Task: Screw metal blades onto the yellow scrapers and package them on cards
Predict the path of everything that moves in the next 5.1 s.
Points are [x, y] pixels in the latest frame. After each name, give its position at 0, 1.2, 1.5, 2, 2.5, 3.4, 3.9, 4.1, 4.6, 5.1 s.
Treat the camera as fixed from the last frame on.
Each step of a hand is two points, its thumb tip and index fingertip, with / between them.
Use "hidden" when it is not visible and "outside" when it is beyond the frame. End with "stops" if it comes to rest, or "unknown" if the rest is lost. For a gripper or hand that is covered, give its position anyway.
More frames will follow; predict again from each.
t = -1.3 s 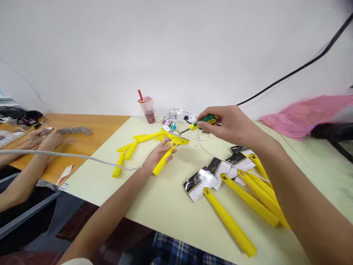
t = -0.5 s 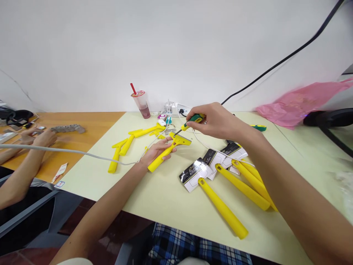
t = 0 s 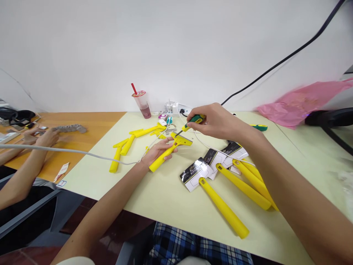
yellow scraper with metal blade: [167, 152] [168, 153] [168, 154] [168, 156] [168, 156] [169, 158] stops
green and yellow screwdriver: [190, 124] [190, 124] [189, 125] [187, 128] [190, 125] [189, 128] [189, 129] [189, 127] [188, 130] [187, 131]
left hand: [173, 145]/[176, 138] [174, 146]/[176, 139] [175, 146]/[176, 140] [177, 141]/[177, 143] [177, 142]/[178, 143] [178, 145]/[177, 144] stops
right hand: [188, 125]/[189, 126] [188, 126]/[189, 127] [187, 127]/[188, 128] [185, 131]/[186, 131] [187, 127]/[189, 128] [187, 130]/[187, 131] [187, 131]/[187, 131] [187, 130]/[188, 130] [186, 132]/[187, 132] [186, 135]/[187, 134]

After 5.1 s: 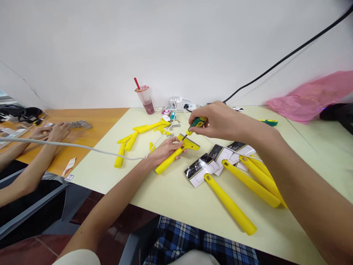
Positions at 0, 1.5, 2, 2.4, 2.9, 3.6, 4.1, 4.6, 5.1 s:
green and yellow screwdriver: [193, 126] [189, 123] [185, 122] [184, 124] [185, 125] [187, 126] [185, 124] stops
left hand: [184, 143]/[182, 142] [181, 138]/[174, 136] stops
right hand: [192, 130]/[193, 129] [186, 124]/[190, 124] [191, 123]/[183, 123] [186, 126]/[181, 126] [190, 126]/[179, 128] [181, 128]/[183, 123] [185, 126]/[184, 119] [184, 125]/[177, 121] [185, 127]/[175, 122]

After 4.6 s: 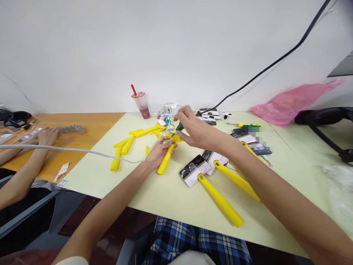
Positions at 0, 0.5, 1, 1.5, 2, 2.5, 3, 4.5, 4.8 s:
green and yellow screwdriver: [179, 127] [178, 126] [178, 130] [179, 130] [180, 129] [182, 128] [182, 129] [187, 128] [186, 128]
right hand: [179, 129]/[172, 125] [179, 131]/[170, 126] [173, 133]/[171, 131] [175, 134]/[173, 132] [176, 134]/[178, 126] [177, 132]/[180, 123] [177, 130]/[183, 124] [182, 123]/[190, 128] [178, 123]/[190, 127]

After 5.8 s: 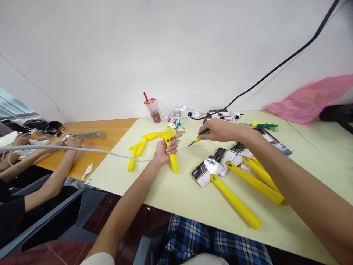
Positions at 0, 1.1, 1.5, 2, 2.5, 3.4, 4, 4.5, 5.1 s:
yellow scraper with metal blade: [170, 149] [175, 155] [177, 157] [177, 157] [178, 157] [183, 157] [187, 162] [185, 158] [184, 162]
green and yellow screwdriver: [201, 135] [197, 131] [190, 133] [190, 133] [192, 132] [190, 123] [186, 129] [188, 129] [192, 136]
left hand: [173, 141]/[180, 132] [180, 146]/[184, 138] [183, 145]/[189, 141] [180, 140]/[190, 141] [178, 136]/[191, 141] [186, 144]/[194, 142] [184, 145]/[199, 145] [186, 143]/[198, 145] [189, 149]/[191, 142]
right hand: [198, 138]/[199, 140] [193, 134]/[196, 134] [187, 136]/[187, 135] [187, 138]/[187, 136] [189, 136]/[189, 135] [186, 121]/[196, 133] [187, 142]/[191, 138] [192, 139]/[195, 136] [195, 146]/[200, 142]

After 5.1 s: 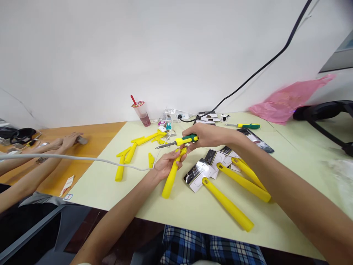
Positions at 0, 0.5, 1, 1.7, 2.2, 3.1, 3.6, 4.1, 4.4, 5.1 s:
yellow scraper with metal blade: [175, 167] [172, 162] [172, 162] [173, 162] [154, 146] [159, 147] [166, 156] [166, 158] stops
green and yellow screwdriver: [182, 141] [180, 129] [182, 125] [182, 126] [182, 140] [184, 138] [191, 132] [191, 134] stops
left hand: [180, 154]/[182, 146] [175, 146]/[176, 140] [175, 145]/[177, 141] [175, 146]/[177, 142] [153, 133]/[150, 132] [161, 137]/[158, 135] [172, 144]/[170, 141] [174, 146]/[172, 142] stops
right hand: [186, 151]/[190, 146] [179, 142]/[184, 139] [177, 143]/[183, 137] [177, 141]/[184, 137] [181, 142]/[184, 142] [182, 140]/[185, 141] [187, 134]/[192, 135] [188, 137]/[194, 138] stops

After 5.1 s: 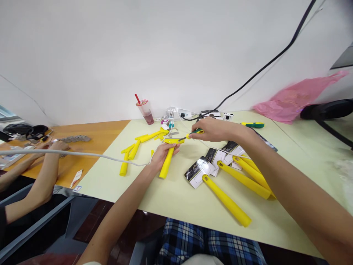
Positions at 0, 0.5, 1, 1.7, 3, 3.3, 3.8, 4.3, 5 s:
green and yellow screwdriver: [192, 134] [193, 134] [193, 134] [193, 134] [186, 133] [186, 133] [183, 135] stops
left hand: [176, 145]/[175, 141] [176, 145]/[175, 142] [177, 145]/[176, 142] [178, 146]/[176, 143] [182, 150]/[182, 146] stops
right hand: [189, 136]/[195, 138] [190, 137]/[196, 138] [191, 137]/[197, 138] [191, 137]/[196, 138] [181, 137]/[179, 131] [184, 137]/[177, 133] [181, 137]/[172, 134] [178, 136]/[173, 135] [181, 138]/[173, 135]

